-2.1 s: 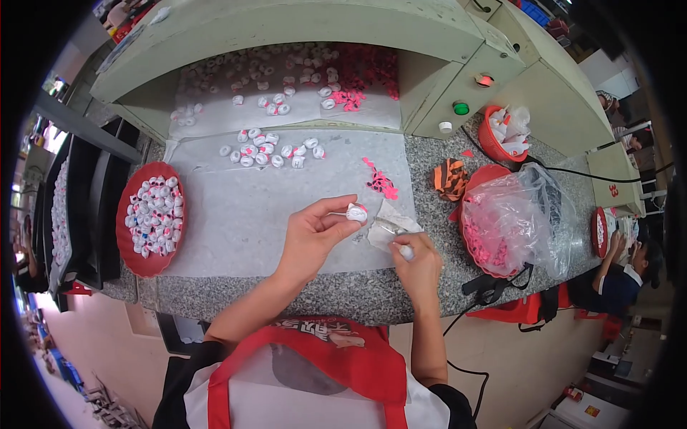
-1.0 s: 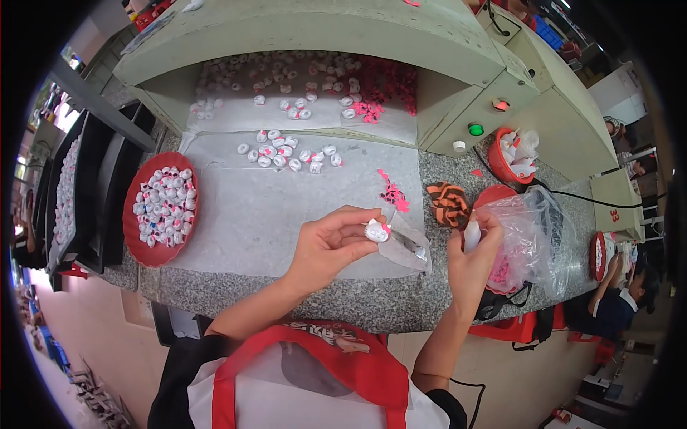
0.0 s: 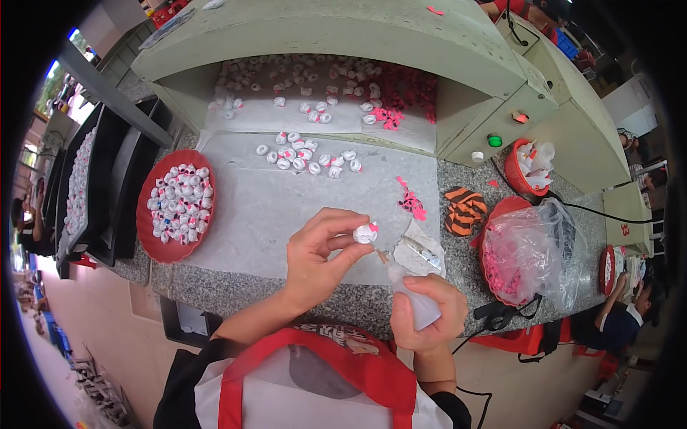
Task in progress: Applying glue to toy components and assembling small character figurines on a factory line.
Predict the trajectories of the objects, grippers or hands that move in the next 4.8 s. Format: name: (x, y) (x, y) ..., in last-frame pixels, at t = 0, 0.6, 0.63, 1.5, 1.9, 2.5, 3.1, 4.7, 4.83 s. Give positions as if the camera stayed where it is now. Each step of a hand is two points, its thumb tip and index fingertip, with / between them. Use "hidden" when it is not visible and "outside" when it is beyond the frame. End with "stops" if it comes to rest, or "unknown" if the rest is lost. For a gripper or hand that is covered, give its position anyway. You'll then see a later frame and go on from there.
white cat figurine head: (367, 232) (366, 230) (367, 230) (364, 233) (350, 226) (353, 223) (365, 232) (372, 246) (372, 244)
translucent glue bottle: (416, 301) (421, 300) (420, 300) (418, 300) (441, 266) (424, 220) (408, 245) (411, 253) (411, 253)
right hand: (400, 290)/(416, 278) (405, 289)/(422, 277) (404, 289)/(421, 277) (402, 292)/(416, 279) (427, 271)/(435, 256) (406, 216)/(408, 212) (374, 244)/(382, 232) (376, 256)/(383, 239) (374, 254)/(382, 240)

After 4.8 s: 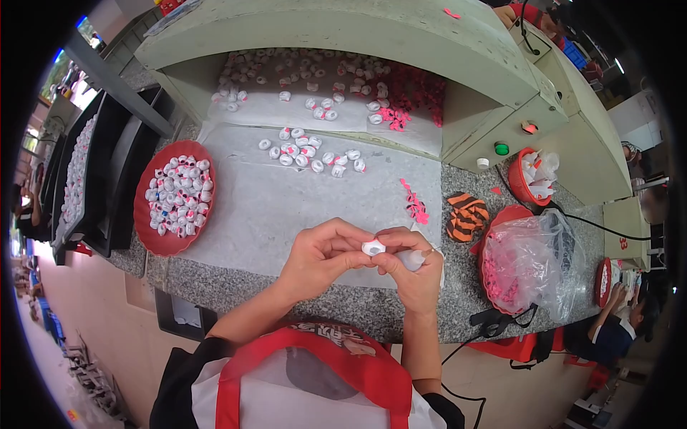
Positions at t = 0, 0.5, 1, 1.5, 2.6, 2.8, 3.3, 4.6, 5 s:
white cat figurine head: (374, 248) (375, 240) (370, 238) (257, 204) hidden hidden hidden hidden hidden
translucent glue bottle: (412, 258) (414, 264) (403, 257) (341, 235) (404, 289) (405, 287) (401, 287) (406, 289) (425, 183)
small pink plastic piece: hidden (380, 242) (374, 240) (261, 201) hidden hidden hidden hidden hidden
left hand: (364, 259)/(365, 238) (362, 247)/(369, 226) (359, 248)/(366, 225) (249, 211)/(247, 199) (347, 235)/(346, 205) (348, 237)/(345, 208) (347, 237)/(348, 211) (346, 244)/(346, 210) (338, 239)/(338, 211)
right hand: (375, 258)/(384, 244) (381, 255)/(389, 234) (373, 250)/(379, 233) (316, 232)/(317, 224) (386, 284)/(408, 268) (388, 283)/(405, 267) (384, 279)/(400, 265) (390, 281)/(403, 265) (414, 191)/(422, 185)

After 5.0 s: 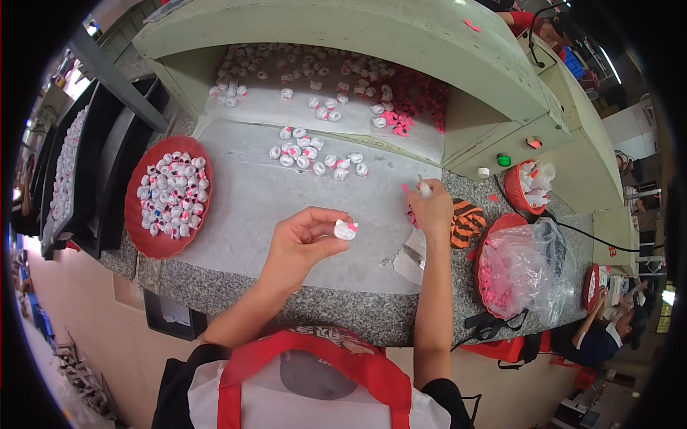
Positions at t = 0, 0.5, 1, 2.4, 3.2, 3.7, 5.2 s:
white cat figurine head: (346, 230) (361, 225) (370, 238) (194, 199) hidden hidden hidden
white cat figurine head: hidden hidden hidden hidden hidden (366, 247) (387, 258)
translucent glue bottle: (425, 189) (405, 257) (413, 260) (319, 238) (438, 260) (459, 241) (442, 258)
orange and black striped cloth: (467, 223) (467, 223) (467, 223) (467, 223) (467, 223) (464, 214) (416, 236)
small pink plastic piece: (406, 190) (365, 238) (375, 242) hidden hidden hidden hidden
left hand: (343, 246)/(344, 217) (360, 238)/(362, 214) (361, 252)/(368, 226) (202, 206)/(201, 194) (199, 200)/(201, 180) (361, 261)/(370, 216) (380, 268)/(394, 241)
right hand: (413, 197)/(422, 190) (376, 241)/(382, 233) (376, 251)/(387, 239) (292, 242)/(295, 217) (428, 251)/(435, 248) (453, 230)/(463, 224) (419, 239)/(426, 237)

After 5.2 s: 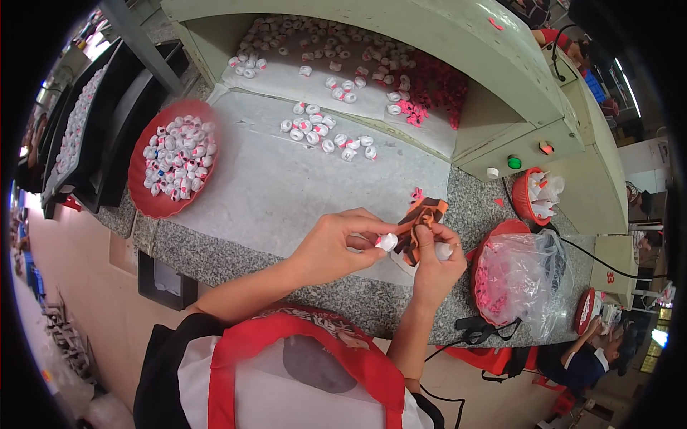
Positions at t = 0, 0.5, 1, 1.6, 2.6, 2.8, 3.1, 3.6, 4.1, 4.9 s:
white cat figurine head: (386, 242) (381, 230) (373, 223) (358, 190) (296, 162) (291, 165) (327, 172) (410, 192) (402, 199) (389, 180)
translucent glue bottle: (442, 251) (466, 238) (484, 202) stops
orange and black striped cloth: (419, 225) (449, 209) stops
black utility knife: hidden hidden hidden hidden hidden hidden (483, 212) (461, 240) (428, 219) (443, 242)
left hand: (377, 252)/(396, 226) (374, 247)/(390, 221) (368, 238)/(378, 210) (342, 194)/(355, 179) (276, 161)/(296, 143) (272, 161)/(295, 144) (301, 166)/(330, 148) (387, 183)/(412, 162) (385, 190)/(408, 175) (374, 174)/(394, 156)
right hand: (421, 228)/(428, 227) (461, 222)/(468, 221) (476, 185)/(485, 194) (549, 197)/(563, 189) unknown

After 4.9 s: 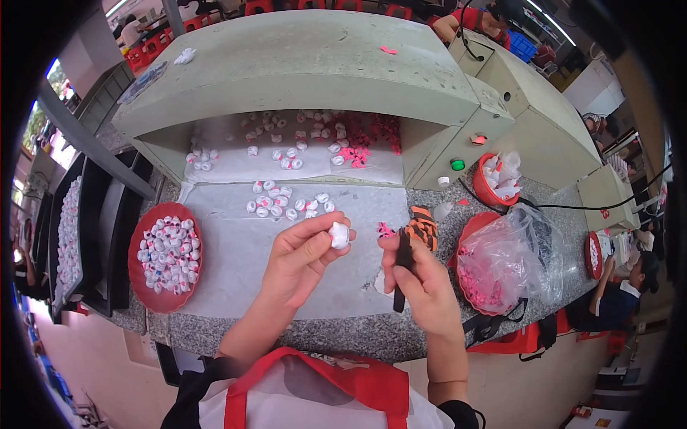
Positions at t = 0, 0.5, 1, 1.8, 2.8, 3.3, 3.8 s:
white cat figurine head: (339, 235) (337, 229) (347, 237) (350, 243) (355, 250) (354, 249) hidden
black utility knife: (403, 268) (394, 267) (412, 258) (373, 243) (400, 270) stops
left hand: (324, 235)/(338, 213) (319, 229)/(335, 208) (329, 236)/(344, 213) (334, 246)/(347, 223) (337, 251)/(352, 231) (338, 252)/(351, 230) unknown
right hand: (393, 269)/(388, 239) (395, 269)/(391, 239) (402, 269)/(396, 247) (370, 255)/(377, 243) (344, 270)/(384, 264) stops

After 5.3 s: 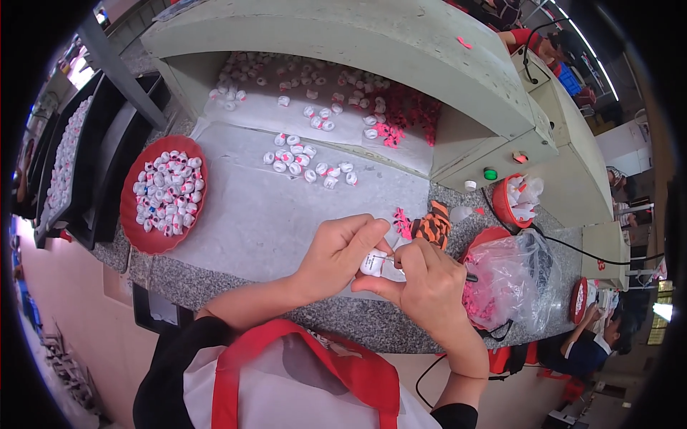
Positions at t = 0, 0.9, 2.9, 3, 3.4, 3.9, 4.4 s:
white cat figurine head: (374, 263) (372, 264) (339, 272) stops
black utility knife: (421, 266) (427, 273) (387, 297) (387, 297) (390, 296) stops
left hand: (379, 224)/(379, 252) (378, 221)/(379, 255) (338, 225)/(344, 261) (339, 228)/(345, 262) (343, 232)/(348, 264) stops
right hand: (362, 284)/(408, 263) (361, 283)/(408, 276) (352, 290)/(373, 281) (343, 291)/(370, 280) (327, 293)/(371, 289) stops

